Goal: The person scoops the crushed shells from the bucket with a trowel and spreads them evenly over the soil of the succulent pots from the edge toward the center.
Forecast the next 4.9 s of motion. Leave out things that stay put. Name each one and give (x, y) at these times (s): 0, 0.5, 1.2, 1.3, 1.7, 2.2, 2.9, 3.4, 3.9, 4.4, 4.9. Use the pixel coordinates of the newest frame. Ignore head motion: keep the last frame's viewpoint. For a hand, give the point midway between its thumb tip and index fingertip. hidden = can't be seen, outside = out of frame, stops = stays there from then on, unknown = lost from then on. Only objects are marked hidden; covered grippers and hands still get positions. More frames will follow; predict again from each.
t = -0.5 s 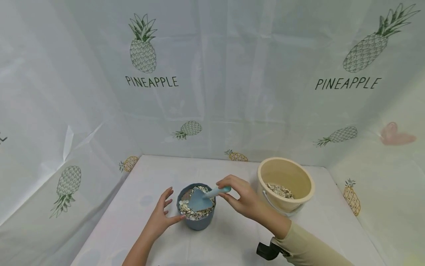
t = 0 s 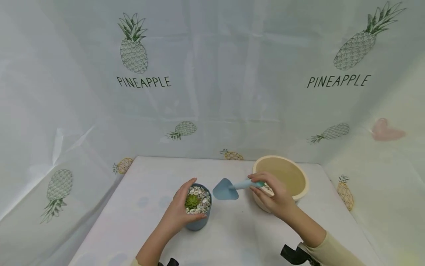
light blue trowel: (236, 187) (279, 177) (294, 182) (295, 184) (290, 188) (285, 188) (279, 185) (284, 179) (281, 180) (279, 186) (284, 184)
left hand: (202, 199) (249, 198) (272, 192) (272, 191) (270, 190) stops
right hand: (253, 189) (303, 182) (305, 177) (304, 177) (298, 181) (291, 184) (293, 181) (300, 179) (295, 182) (294, 183) (302, 178)

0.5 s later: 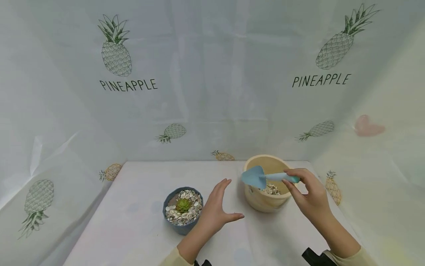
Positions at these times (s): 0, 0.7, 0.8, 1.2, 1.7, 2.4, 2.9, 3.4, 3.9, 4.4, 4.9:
light blue trowel: (267, 177) (283, 181) (284, 182) (279, 186) (274, 187) (269, 184) (274, 178) (271, 179) (269, 185) (273, 183) (275, 182)
left hand: (239, 199) (262, 192) (262, 191) (260, 190) (260, 190) (260, 190) (258, 188) (259, 189) (259, 189) (259, 189) (255, 187)
right hand: (290, 180) (293, 175) (292, 175) (287, 180) (280, 183) (282, 179) (288, 177) (284, 181) (283, 182) (291, 176) (300, 174)

